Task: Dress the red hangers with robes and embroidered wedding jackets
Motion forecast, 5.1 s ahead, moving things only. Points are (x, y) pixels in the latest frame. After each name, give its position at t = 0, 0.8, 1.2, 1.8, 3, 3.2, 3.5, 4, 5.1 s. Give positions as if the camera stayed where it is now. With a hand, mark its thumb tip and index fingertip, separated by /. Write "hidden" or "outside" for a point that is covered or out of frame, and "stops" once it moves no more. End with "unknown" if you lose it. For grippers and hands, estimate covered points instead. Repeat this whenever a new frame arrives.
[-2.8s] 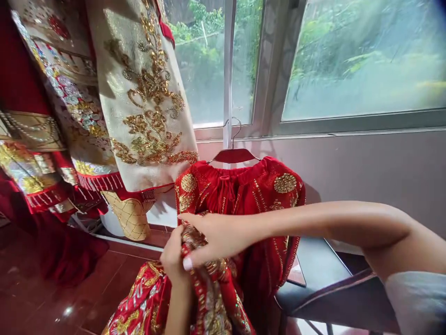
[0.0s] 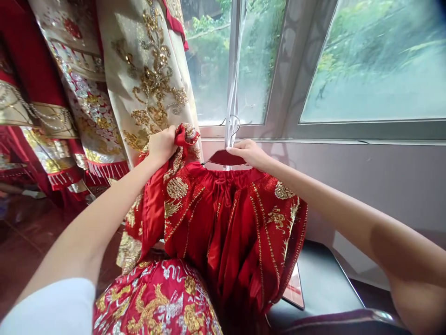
red jacket with gold phoenix embroidery: (152, 200) (196, 158) (216, 138) (217, 141) (188, 174) (191, 176) (198, 179) (194, 192) (193, 182)
red hanger with metal hook: (227, 157) (233, 155) (230, 155) (231, 155) (234, 155) (234, 155) (235, 153) (234, 155) (235, 148)
right hand: (226, 150)/(244, 154) (233, 135)/(234, 153) (230, 151)/(232, 153) (229, 150)/(228, 156) (243, 148)/(243, 151) (238, 151)/(238, 153) (237, 155)/(247, 154) (249, 157)/(246, 156) (265, 163)/(269, 166)

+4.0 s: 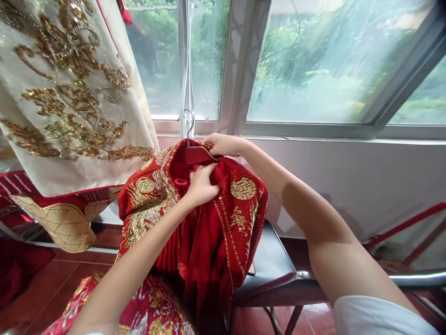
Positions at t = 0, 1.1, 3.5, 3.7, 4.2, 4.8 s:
red jacket with gold phoenix embroidery: (150, 200) (148, 188) (191, 207) (190, 204) stops
left hand: (216, 185)/(222, 167) (204, 146)/(209, 144) (196, 204)/(205, 199) (170, 194)/(171, 183) (147, 185)/(136, 171) (135, 175)/(148, 183)
right hand: (206, 156)/(203, 156) (220, 162)/(224, 164) (229, 169)/(218, 160) (237, 176)/(217, 160) (220, 178)/(229, 170) (234, 182)/(220, 174)

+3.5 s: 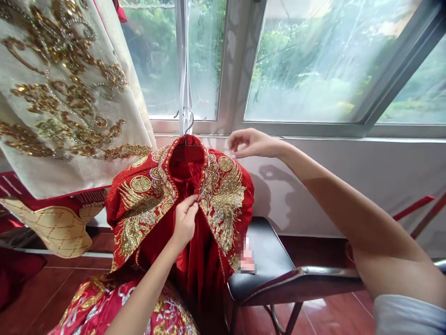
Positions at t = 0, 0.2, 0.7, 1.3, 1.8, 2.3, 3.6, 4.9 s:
red jacket with gold phoenix embroidery: (192, 207) (191, 203) (187, 203) (188, 202) (181, 205) (181, 213) (186, 207) (181, 210)
left hand: (197, 204)/(205, 199) (170, 194)/(171, 183) (146, 185)/(134, 171) (133, 175)/(146, 184) (155, 166)/(152, 174) (152, 196)/(132, 176) (179, 230)/(175, 230) (174, 201)/(164, 211)
right hand: (230, 167)/(218, 159) (237, 174)/(217, 159) (220, 177)/(229, 169) (234, 180)/(219, 174) (220, 176)/(212, 174) (219, 186)/(216, 172) unknown

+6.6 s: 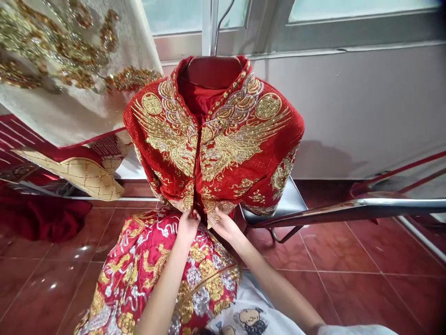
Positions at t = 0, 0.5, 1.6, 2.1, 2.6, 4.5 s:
left hand: (187, 207)/(188, 207) (191, 213)/(187, 216) (204, 208)/(203, 207) (206, 208)/(201, 202) (207, 209)/(203, 208) (207, 212)/(204, 210)
right hand: (213, 209)/(211, 209) (211, 217)/(209, 214) (211, 213)/(214, 205) (210, 210)/(213, 202) (217, 220)/(218, 220) unknown

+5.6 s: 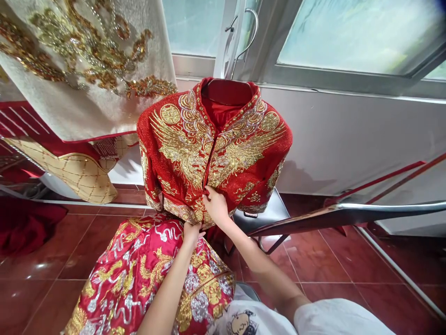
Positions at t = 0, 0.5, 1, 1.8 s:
left hand: (202, 222)/(199, 217) (205, 221)/(182, 214) (201, 212)/(201, 212) (204, 212)/(203, 212)
right hand: (204, 197)/(203, 194) (208, 199)/(209, 198) (212, 215)/(214, 212) (213, 201)/(218, 197)

